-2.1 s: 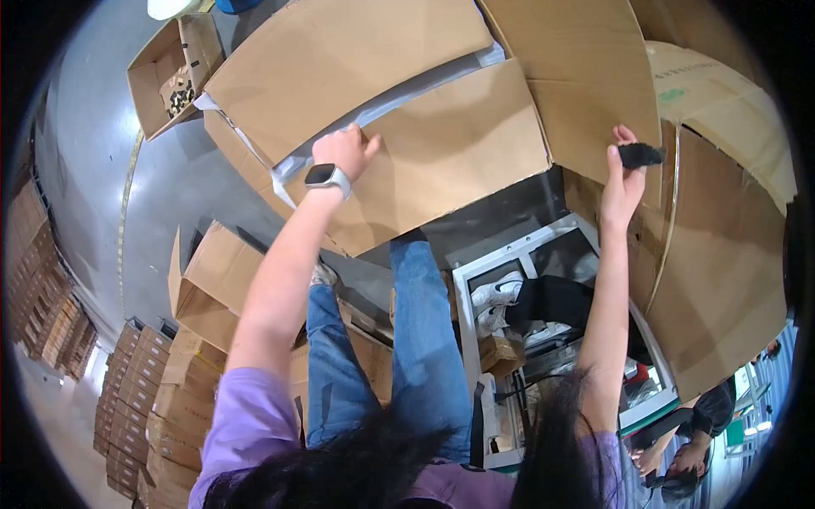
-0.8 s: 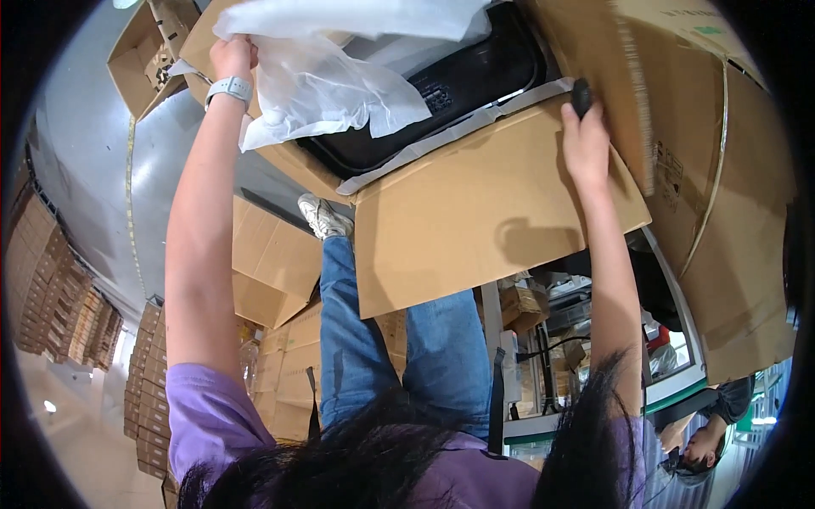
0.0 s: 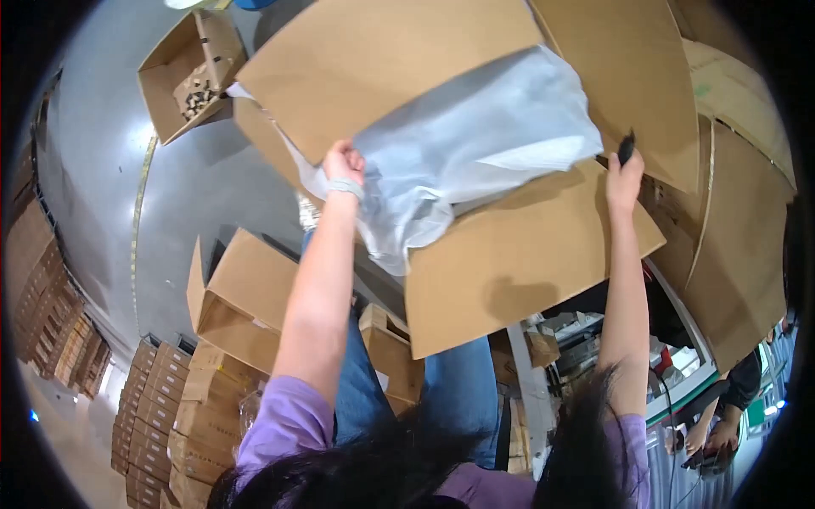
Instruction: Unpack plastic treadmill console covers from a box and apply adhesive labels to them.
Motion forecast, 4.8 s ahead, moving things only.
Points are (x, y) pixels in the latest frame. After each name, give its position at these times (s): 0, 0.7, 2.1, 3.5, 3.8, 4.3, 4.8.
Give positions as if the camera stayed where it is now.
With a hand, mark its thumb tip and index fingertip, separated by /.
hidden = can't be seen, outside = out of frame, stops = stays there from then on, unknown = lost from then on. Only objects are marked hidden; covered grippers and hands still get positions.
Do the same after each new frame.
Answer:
large cardboard box of console covers: (446, 153) (389, 103) (399, 141) (359, 157) (397, 147) (401, 174) (399, 165)
black-handled knife: (627, 148) (621, 112) (632, 82) (498, 44) (571, 134) (473, 329) (468, 305)
white foam wrapping sheet: (458, 146) (427, 183) stops
left hand: (348, 139)/(342, 148) (229, 44)/(228, 70) (252, 158)/(247, 171) (267, 195)/(256, 201) (277, 135)/(263, 139) (276, 99)/(257, 98) (257, 118)/(245, 119)
right hand: (615, 153)/(630, 146) (615, 118)/(629, 112) (624, 85)/(637, 74) (487, 54)/(501, 65) (548, 139)/(563, 138) (471, 326)/(489, 328) (479, 240)/(473, 229)

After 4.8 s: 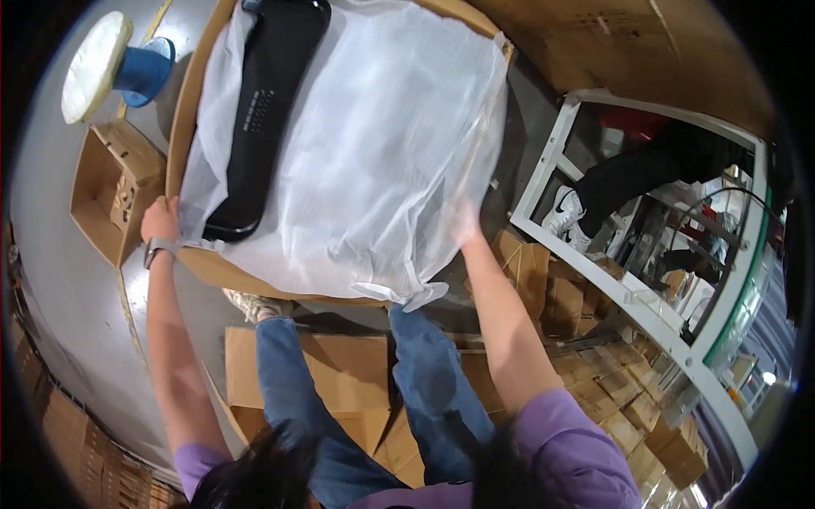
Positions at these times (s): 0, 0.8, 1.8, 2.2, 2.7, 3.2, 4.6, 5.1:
large cardboard box of console covers: (337, 153) (313, 134) stops
black-handled knife: (507, 248) (461, 197) hidden (606, 464) (741, 286) (738, 293) hidden hidden
white foam wrapping sheet: (382, 153) (350, 152) outside (280, 424) (436, 453) (393, 481) hidden outside
left hand: (177, 195)/(168, 204) (399, 226)/(390, 226) outside outside outside outside unknown
right hand: (472, 189)/(459, 185) (453, 207)/(431, 200) unknown

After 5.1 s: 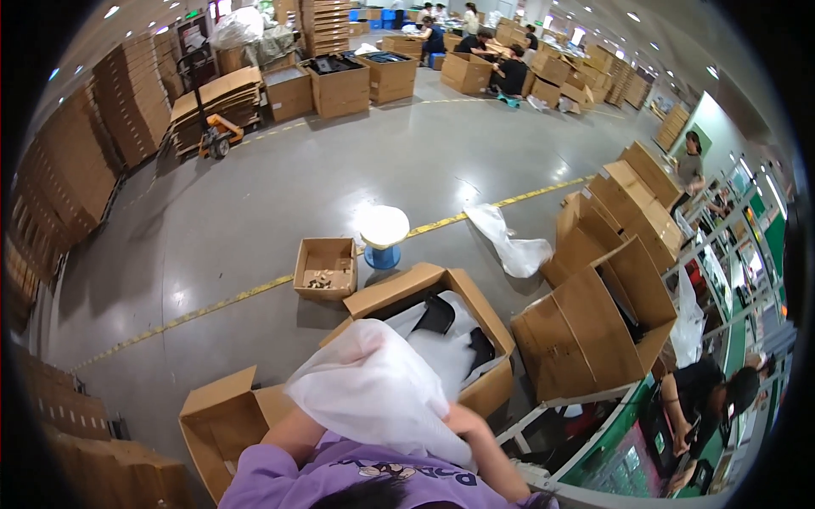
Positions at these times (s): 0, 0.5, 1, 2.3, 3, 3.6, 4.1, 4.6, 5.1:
white foam wrapping sheet: (376, 388) (379, 390) (327, 344) (241, 471) stops
left hand: (396, 385)/(396, 375) (312, 347)/(320, 352) (245, 354)/(241, 336) (235, 381)/(233, 388) (223, 136)/(229, 140) (247, 68)/(259, 61) (269, 77)/(274, 74) (258, 32)/(265, 34) (310, 15)/(317, 15)
right hand: (428, 428)/(420, 390) (355, 359)/(349, 338) (274, 344)/(267, 329) (357, 362)/(360, 361) (335, 308)/(336, 312) (346, 284)/(346, 289) (301, 230)/(304, 235) (303, 155)/(309, 159) (336, 191)/(335, 194)

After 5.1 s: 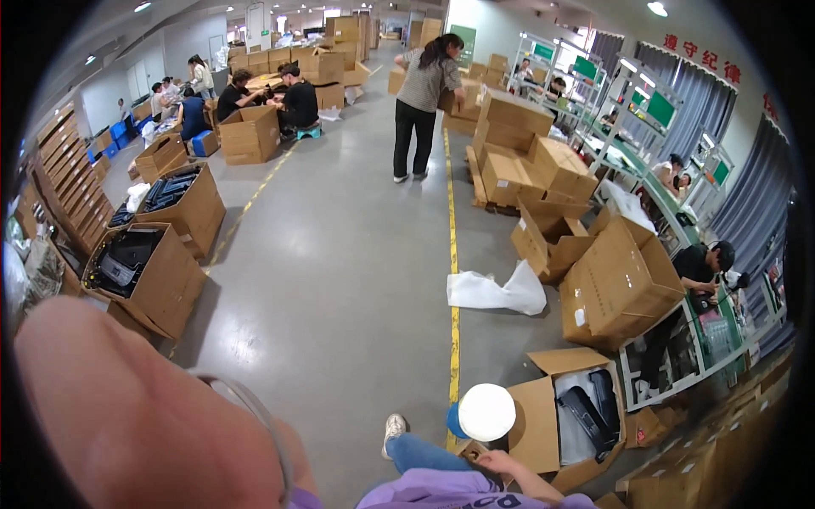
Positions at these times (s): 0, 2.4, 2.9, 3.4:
left hand: outside (492, 37)/(503, 34) (469, 34)/(480, 30) (475, 36)/(485, 31)

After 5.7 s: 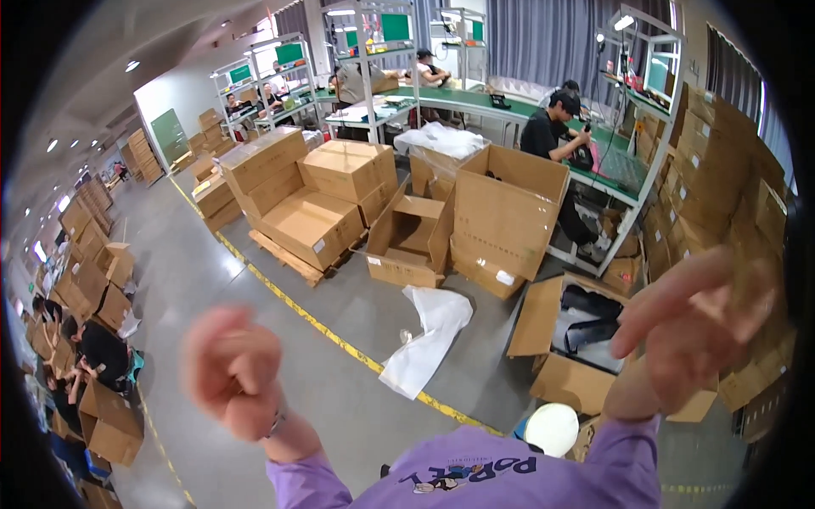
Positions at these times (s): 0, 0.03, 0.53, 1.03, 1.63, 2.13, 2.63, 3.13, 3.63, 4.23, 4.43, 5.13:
left hand: (227, 414)/(223, 290) (220, 446)/(186, 290) outside (248, 464)/(272, 427) (452, 399)/(456, 404) (494, 354)/(493, 360) (506, 333)/(503, 337) (532, 304)/(530, 307) (534, 315)/(531, 317) (563, 371)/(558, 370) (535, 399)/(533, 397) (522, 418)/(523, 416)
right hand: (619, 367)/(663, 319) (628, 362)/(671, 313) (727, 355)/(749, 313) (703, 330)/(721, 257) (530, 477)/(530, 478) (604, 351)/(602, 350) (572, 431)/(570, 436) (592, 395)/(589, 398) (570, 399)/(566, 404) (565, 409)/(564, 410) (561, 396)/(560, 396) (574, 381)/(572, 378)

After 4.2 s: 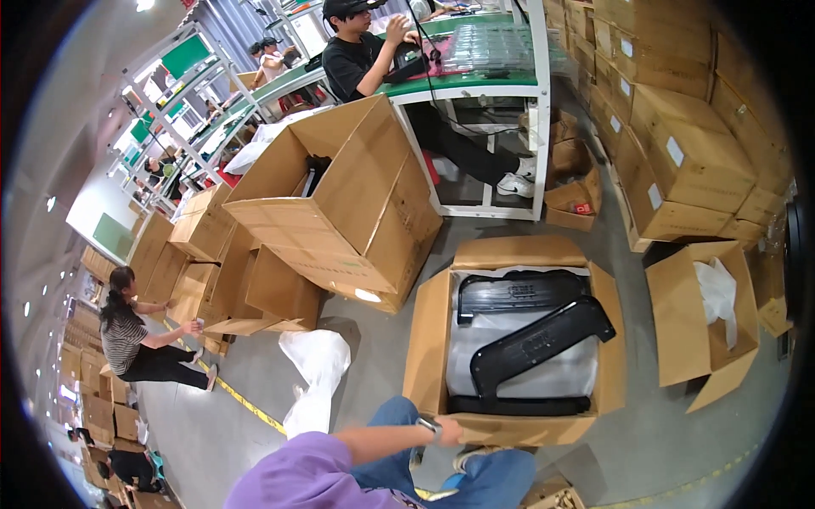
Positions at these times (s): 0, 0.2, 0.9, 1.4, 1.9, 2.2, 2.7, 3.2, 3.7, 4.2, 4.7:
black plastic console cover: (540, 344) (540, 344) (540, 344) (540, 344) (540, 344) (538, 336) (565, 337) (450, 427) (412, 481) (436, 455) (423, 460)
small cardboard box of labels: (554, 495) (554, 495) (554, 495) (554, 495) (554, 495) (554, 495) (554, 495) (554, 495) (554, 495) (554, 495) (534, 507)
left hand: (452, 443)/(448, 437) (439, 464)/(440, 457) (453, 465)/(457, 460) (473, 435)/(472, 431) (458, 409)/(454, 410) (467, 423)/(461, 421) (450, 417)/(448, 418) (339, 400)/(356, 410) (342, 420)/(354, 427) (344, 410)/(341, 418) (349, 406)/(346, 413)
right hand: (497, 462)/(500, 458) (493, 440)/(496, 436) (514, 412)/(515, 403) (530, 457)/(532, 452) (530, 367)/(531, 370) (520, 357)/(519, 364) (558, 360)/(557, 362) (511, 455)/(521, 458) (470, 468)/(476, 464) (579, 489)/(580, 488) (510, 484)/(515, 485)

